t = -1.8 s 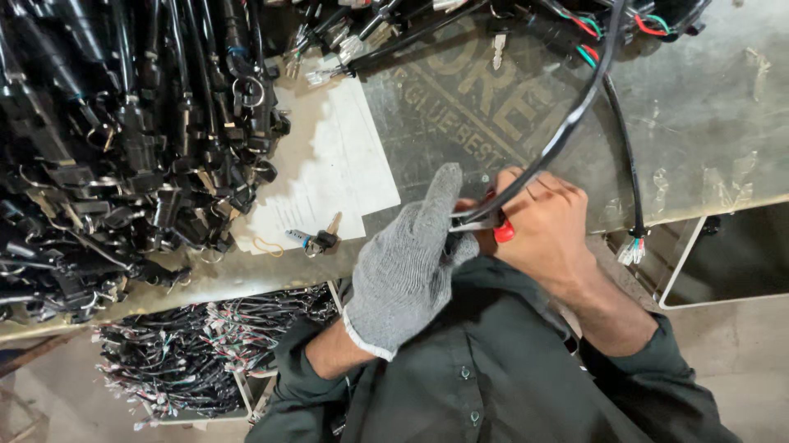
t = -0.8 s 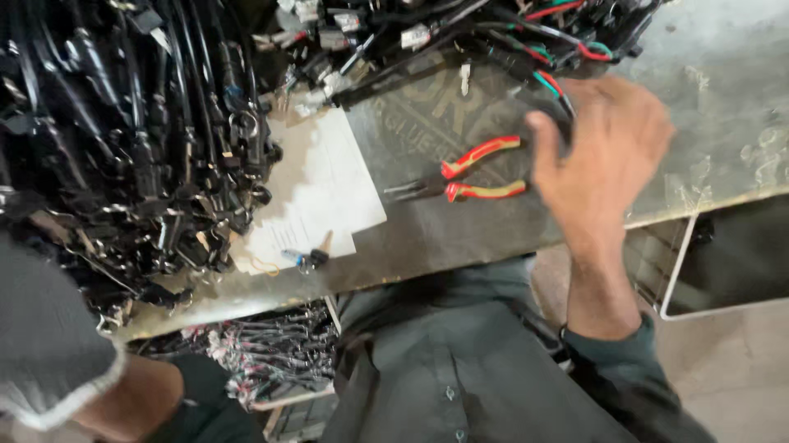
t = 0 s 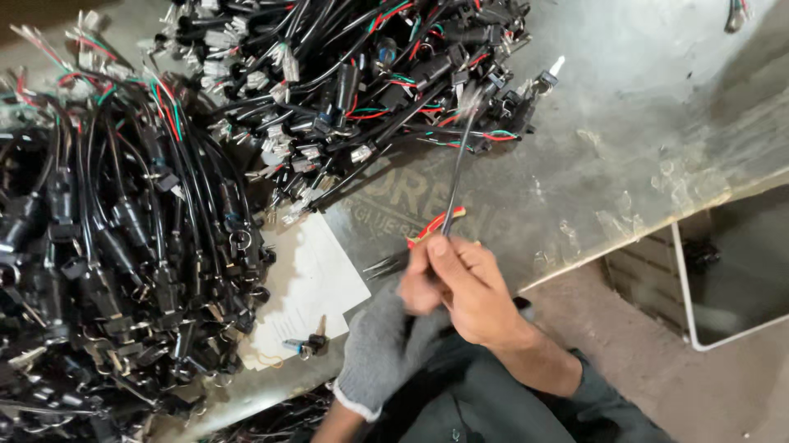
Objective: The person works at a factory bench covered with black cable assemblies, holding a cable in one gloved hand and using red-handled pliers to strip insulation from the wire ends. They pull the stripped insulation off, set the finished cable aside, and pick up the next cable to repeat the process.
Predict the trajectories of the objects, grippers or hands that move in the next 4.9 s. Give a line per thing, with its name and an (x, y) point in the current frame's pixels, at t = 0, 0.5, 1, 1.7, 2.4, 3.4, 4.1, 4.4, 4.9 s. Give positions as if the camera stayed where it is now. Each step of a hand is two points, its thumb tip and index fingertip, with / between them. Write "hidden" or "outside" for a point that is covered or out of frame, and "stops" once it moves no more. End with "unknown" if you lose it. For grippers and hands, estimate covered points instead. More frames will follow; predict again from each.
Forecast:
red and yellow pliers: (415, 244) (415, 244) (415, 244) (415, 244) (415, 244) (415, 244) (427, 243) (424, 264) (420, 266)
black cable with key switch: (449, 221) (377, 326) (459, 321) (250, 307) (273, 285) (332, 240) (358, 199) (424, 207) (411, 227)
left hand: (434, 321)/(406, 275) (280, 343)/(319, 311) (460, 356)/(456, 320) (373, 289)/(370, 269) (388, 304)/(365, 257) (405, 307)/(408, 300) (366, 281)/(368, 259) (368, 302)/(382, 272) (389, 334)/(382, 261)
right hand: (425, 253)/(407, 273) (388, 335)/(408, 324) (507, 335)/(475, 359) (404, 289)/(393, 268) (403, 303)/(390, 272) (419, 313)/(395, 295) (427, 263)/(437, 229) (429, 276)/(413, 254) (413, 261)/(410, 247)

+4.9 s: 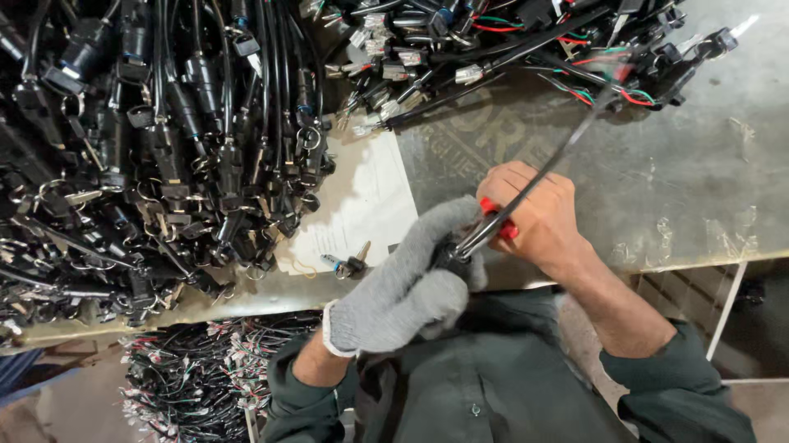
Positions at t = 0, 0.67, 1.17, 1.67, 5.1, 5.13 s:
red and yellow pliers: (497, 221) (502, 245) (487, 258) (494, 271) (513, 200) (513, 200)
black cable with key switch: (542, 175) (522, 142) (521, 164) (541, 217) hidden hidden
left hand: (455, 285)/(461, 205) (445, 264)/(441, 207) (452, 267)/(439, 207) (466, 325)/(473, 260) (440, 239)/(422, 192) (440, 239)/(422, 192)
right hand: (481, 214)/(487, 198) (492, 247)/(511, 229) (466, 263)/(486, 243) (460, 282)/(472, 254) unknown

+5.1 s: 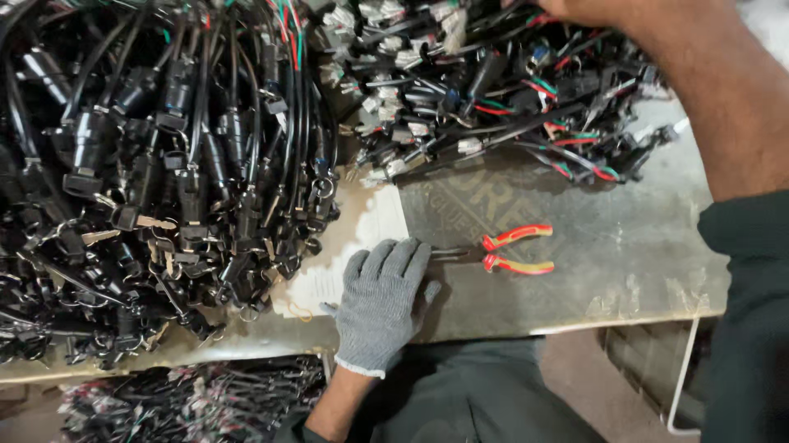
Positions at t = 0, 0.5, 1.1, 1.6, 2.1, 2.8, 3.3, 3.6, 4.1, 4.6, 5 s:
bunch of black key-switch cables: hidden hidden (532, 187) (539, 206) stops
black cable with key switch: hidden hidden hidden hidden (591, 173) (423, 411) (412, 328) (572, 383) (571, 329) (378, 292) (347, 315)
left hand: (437, 290)/(422, 245) (435, 288)/(422, 246) (428, 321)/(415, 281) (454, 299)/(439, 247) (468, 326)/(448, 270) (478, 342)/(498, 316) (415, 345)/(435, 323) (552, 439)/(541, 362) (491, 377)/(500, 395) (458, 309)/(454, 286) (477, 334)/(454, 271)

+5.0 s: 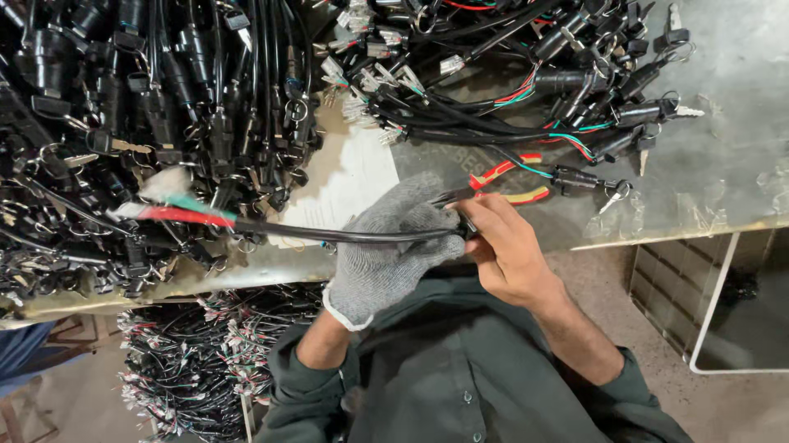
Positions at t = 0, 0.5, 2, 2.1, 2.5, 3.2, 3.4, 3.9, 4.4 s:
red and yellow pliers: (496, 186) (496, 186) (496, 186) (488, 193) (534, 187) (457, 202) (454, 186) (465, 177) (465, 177)
black cable with key switch: (327, 235) (361, 139) (364, 98) (368, 103) (459, 122) (441, 118) (367, 83) (399, 90) (421, 94)
left hand: (455, 249)/(431, 187) (455, 237)/(439, 190) (418, 213)/(423, 192) (414, 216)/(422, 199) (409, 216)/(437, 187) (418, 250)/(399, 180) (397, 201)/(375, 163) (409, 189)/(384, 160) (416, 197)/(394, 168)
right hand: (480, 240)/(460, 207) (465, 225)/(456, 209) (452, 257)/(470, 195) (462, 243)/(479, 184) (491, 203)/(486, 187) (448, 207)/(453, 182) (440, 197)/(455, 157) (589, 212)/(665, 178) (550, 183)/(614, 146)

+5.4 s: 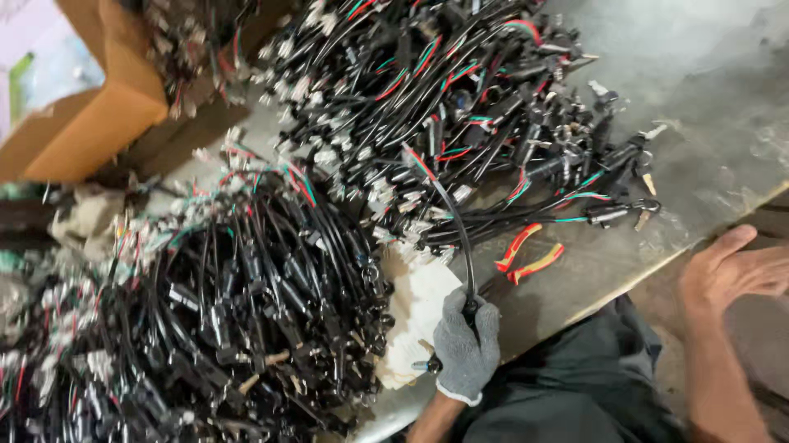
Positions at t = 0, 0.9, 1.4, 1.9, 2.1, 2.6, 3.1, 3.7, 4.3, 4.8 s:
red and yellow pliers: (518, 263) (518, 263) (514, 269) (529, 250) (504, 271) (503, 288) (492, 297) (488, 303) (460, 264) (460, 264)
black cable with key switch: (461, 230) (449, 223) (442, 226) (424, 200) (438, 201) (462, 210) (480, 196) (501, 218) (217, 280) hidden
left hand: (491, 308)/(470, 288) (484, 297)/(457, 283) (477, 302)/(459, 278) (476, 312)/(448, 273) (480, 305)/(443, 263) (494, 310)/(446, 274) (467, 318)/(442, 273) (486, 347)/(470, 292) (264, 315)/(202, 299) (515, 297)/(489, 251)

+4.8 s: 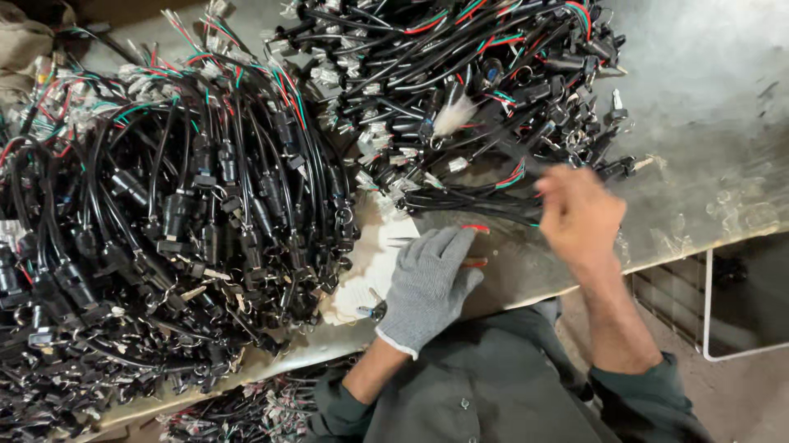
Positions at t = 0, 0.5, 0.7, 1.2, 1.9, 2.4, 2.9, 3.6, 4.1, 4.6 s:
black cable with key switch: (536, 170) (534, 212) (523, 231) (417, 258) (551, 286) (372, 271) (333, 276) (365, 229) (348, 292) (382, 187)
left hand: (473, 276)/(466, 229) (461, 266)/(465, 242) (471, 289)/(468, 253) (398, 263)/(396, 240) (473, 309)/(477, 286) (421, 259)/(411, 242) (438, 279)/(413, 226) (446, 283)/(446, 254) (449, 321)/(454, 307) (415, 264)/(420, 237)
right hand: (550, 178)/(550, 173) (544, 234)/(505, 229) (512, 262)/(495, 265) (426, 277)/(426, 258) (716, 203)/(641, 239) (444, 271)/(445, 241) (465, 271)/(444, 242) (461, 277)/(462, 279) (452, 315)/(428, 293) (435, 294)/(451, 243)

